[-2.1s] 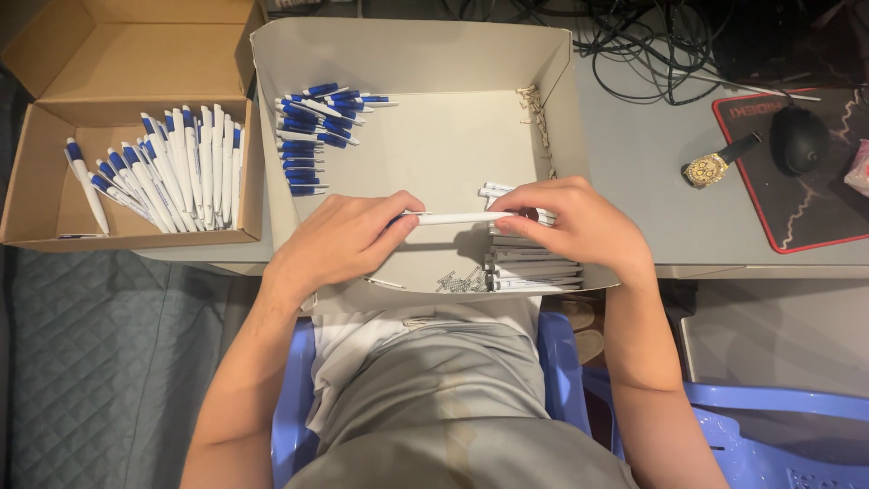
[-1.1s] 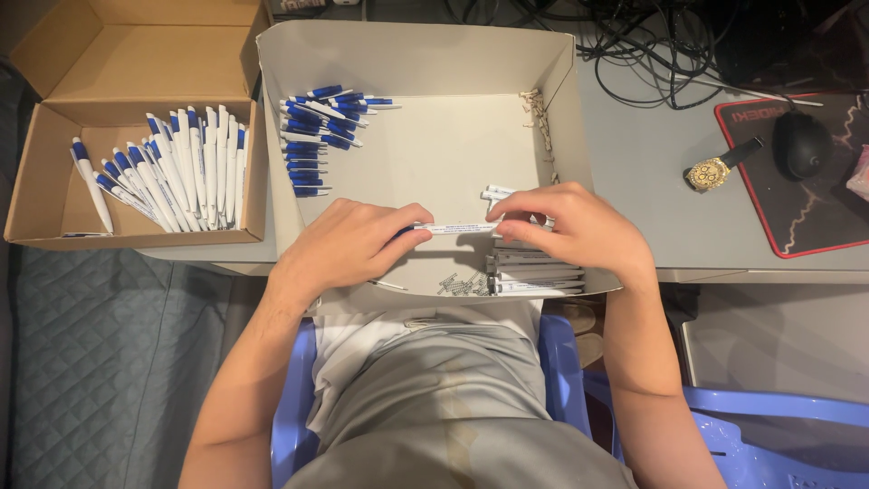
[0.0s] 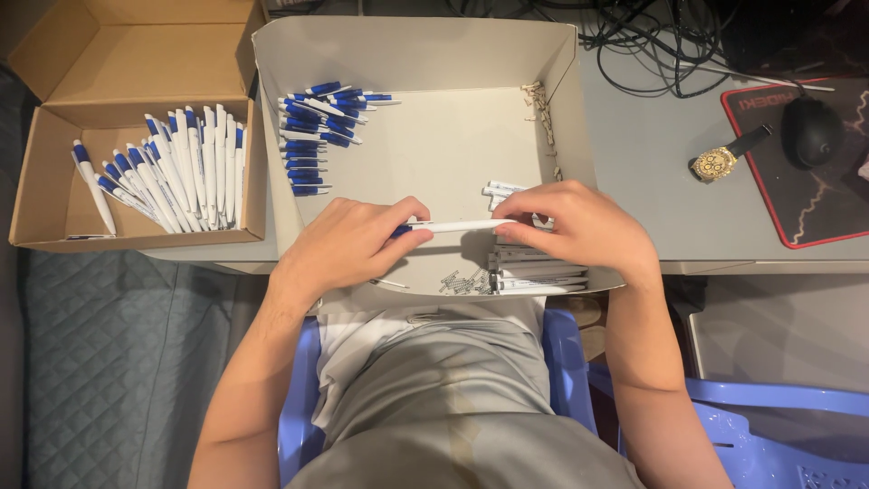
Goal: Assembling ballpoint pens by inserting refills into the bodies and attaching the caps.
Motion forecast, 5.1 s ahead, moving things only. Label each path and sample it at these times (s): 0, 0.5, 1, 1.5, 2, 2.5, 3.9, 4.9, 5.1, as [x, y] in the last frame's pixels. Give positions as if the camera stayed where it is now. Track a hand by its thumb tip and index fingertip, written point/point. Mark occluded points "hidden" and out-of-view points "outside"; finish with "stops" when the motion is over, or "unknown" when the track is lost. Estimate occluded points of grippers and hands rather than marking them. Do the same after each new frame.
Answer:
right hand: [503, 226]/[498, 228] [505, 222]/[499, 235] [502, 231]/[497, 222] [505, 225]/[501, 231] [504, 216]/[505, 243] [503, 231]/[496, 224] [504, 229]/[499, 231] [505, 223]/[503, 245] [501, 229]/[499, 234]

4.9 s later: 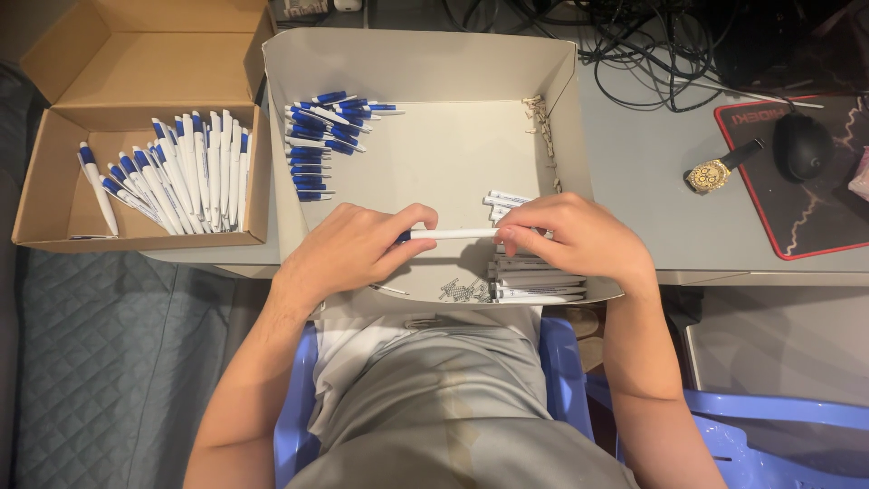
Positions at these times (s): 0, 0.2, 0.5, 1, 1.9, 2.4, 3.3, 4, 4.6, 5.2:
white ballpoint pen with blue cap: [444, 234] [445, 232] [446, 236] [444, 235] [445, 234] [438, 219] [191, 121] [197, 147] [203, 173] [203, 173]
left hand: [428, 245]/[425, 229] [427, 237]/[425, 233] [425, 234]/[422, 239] [428, 248]/[422, 239] [424, 245]/[431, 229] [405, 227]/[421, 214] [193, 118]/[179, 75] [260, 122]/[229, 112] [376, 296]/[385, 285] [391, 290]/[388, 292]
right hand: [505, 230]/[503, 251] [501, 235]/[498, 240] [501, 244]/[499, 241] [502, 236]/[497, 250] [504, 231]/[519, 260] [505, 231]/[521, 261] [500, 242]/[506, 252] [515, 243]/[506, 251] [509, 265]/[516, 261] [512, 270]/[517, 266]

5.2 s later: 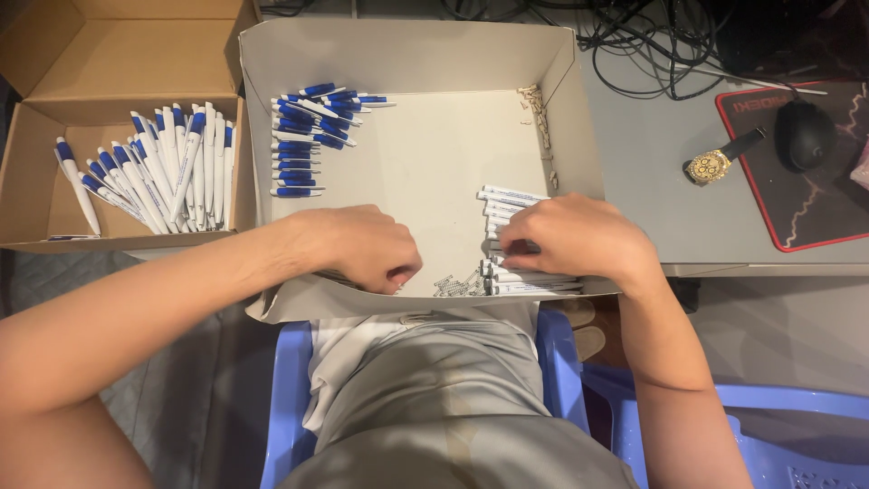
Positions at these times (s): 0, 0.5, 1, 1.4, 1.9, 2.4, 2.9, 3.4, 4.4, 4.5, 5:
white pen barrel: hidden [524, 245] [527, 245] [525, 244] [525, 244] [527, 243] [525, 224] [528, 223] [544, 207] stops
thin white ink refill: hidden hidden hidden hidden hidden [457, 256] [449, 212] [471, 227] [476, 214] [479, 216] [473, 210]
small metal spring: hidden hidden hidden hidden hidden hidden [463, 213] [486, 229] [491, 214] stops
left hand: [387, 284]/[384, 286] [439, 291]/[448, 280] [443, 294]/[446, 287] [444, 291]/[445, 286] [444, 291]/[445, 284] [442, 278]/[442, 269] [447, 239]/[439, 233] [464, 248]/[460, 245] [477, 239]/[465, 221] [477, 239]/[469, 219] [474, 233]/[464, 214]
right hand: [510, 263]/[516, 258] [510, 257]/[515, 256] [510, 250]/[514, 249] [508, 251]/[512, 252] [508, 250]/[511, 251] [510, 250]/[515, 252] [509, 226]/[513, 233] [500, 236]/[503, 231] [513, 212]/[504, 211] stops

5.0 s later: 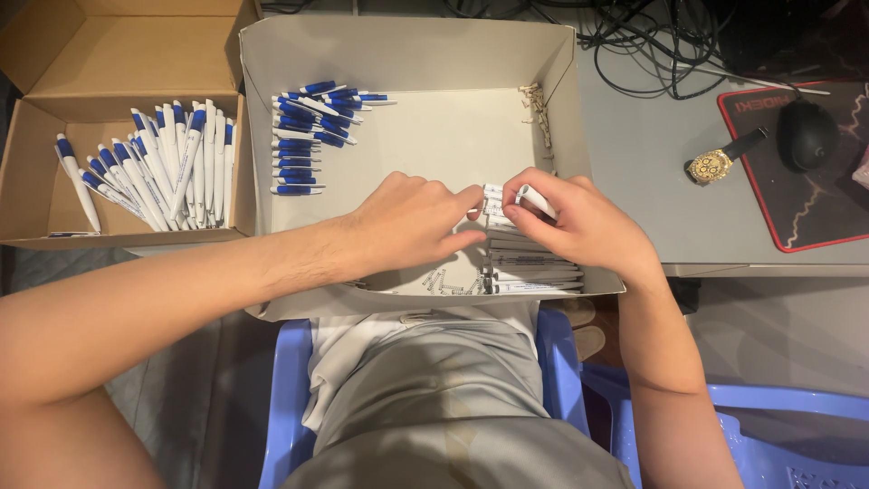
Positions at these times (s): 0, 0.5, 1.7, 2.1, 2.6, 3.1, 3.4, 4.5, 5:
white pen barrel: [545, 205] [543, 206] [539, 217] [538, 215] [537, 216] [537, 226] [531, 226] [433, 200] [430, 202]
thin white ink refill: [472, 211] [484, 213] [506, 202] [486, 189] [485, 190] hidden hidden hidden hidden
left hand: [474, 234]/[464, 214] [487, 238]/[479, 212] [472, 186]/[486, 205] [461, 172]/[470, 191] [463, 176]/[469, 194] [482, 207]/[497, 213] [485, 205]/[499, 205] [391, 166]/[406, 177] [419, 204]/[416, 186]
right hand: [513, 211]/[504, 210] [512, 213]/[503, 210] [511, 216]/[519, 231] [513, 213]/[509, 229] [512, 215]/[510, 231] [506, 227]/[516, 235] [503, 234]/[512, 231] [558, 76]/[551, 92] [519, 85]/[516, 94]

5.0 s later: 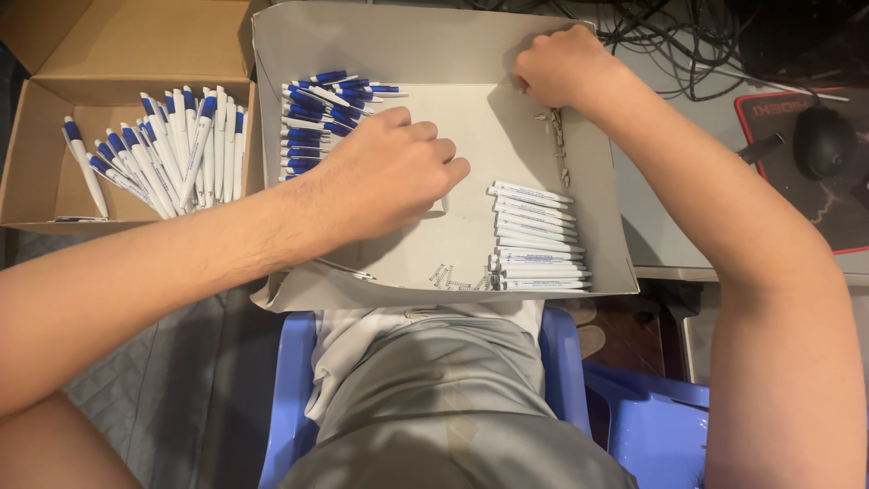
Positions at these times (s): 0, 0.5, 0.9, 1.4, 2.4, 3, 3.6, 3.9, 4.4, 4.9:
white pen barrel: [443, 196] [452, 195] [465, 200] [468, 189] [465, 193] [463, 202] [505, 175] [501, 189] stops
small cream pen click piece: hidden hidden [524, 86] [497, 178] [471, 182] [464, 167] [473, 163] [466, 184] [466, 194] [460, 188]
blue pen cap with white clip: [304, 179] [304, 179] [304, 179] [304, 179] [304, 179] [304, 179] [304, 179] [325, 179] [365, 179] [415, 179]
left hand: [431, 197]/[429, 179] [452, 190]/[444, 182] [461, 203]/[461, 192] [458, 193]/[458, 187] [453, 194]/[455, 186] [455, 182]/[455, 177] [371, 119]/[367, 122] [301, 165]/[305, 171] [319, 169]/[319, 175] [427, 181]/[423, 173]
right hand: [535, 79]/[531, 89] [523, 88]/[531, 87] [515, 92]/[528, 84] [504, 171]/[513, 172] [487, 181]/[484, 188] [476, 179]/[447, 158] [476, 178]/[462, 168] [474, 197]/[454, 190] [477, 202]/[456, 201] [477, 194]/[452, 189]

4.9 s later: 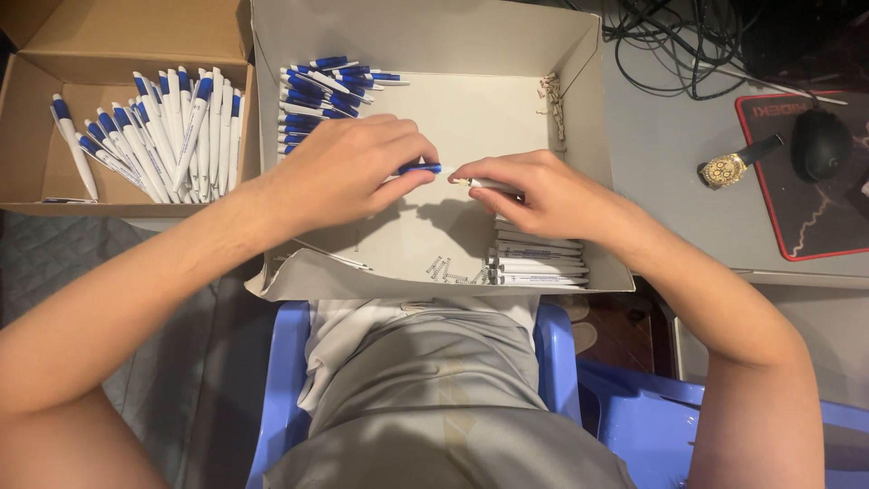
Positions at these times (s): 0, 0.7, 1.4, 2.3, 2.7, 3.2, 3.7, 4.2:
white pen barrel: [505, 189] [499, 197] [497, 199] [479, 177] [482, 179] [477, 198] [476, 195] [480, 188]
blue pen cap with white clip: [417, 170] [432, 191] [440, 196] [397, 182] [401, 178] [402, 198] stops
left hand: [427, 173]/[424, 164] [443, 197]/[439, 185] [460, 205]/[466, 195] [412, 187]/[422, 180] [424, 180]/[432, 176] [431, 218]/[440, 192] [435, 211]/[438, 197] [430, 195]/[427, 207]
right hand: [478, 187]/[453, 182] [473, 202]/[445, 188] [473, 206]/[447, 178] [519, 190]/[503, 174] [522, 186]/[502, 191] [518, 198]/[512, 225] [512, 186]/[515, 230] [518, 198]/[498, 190]

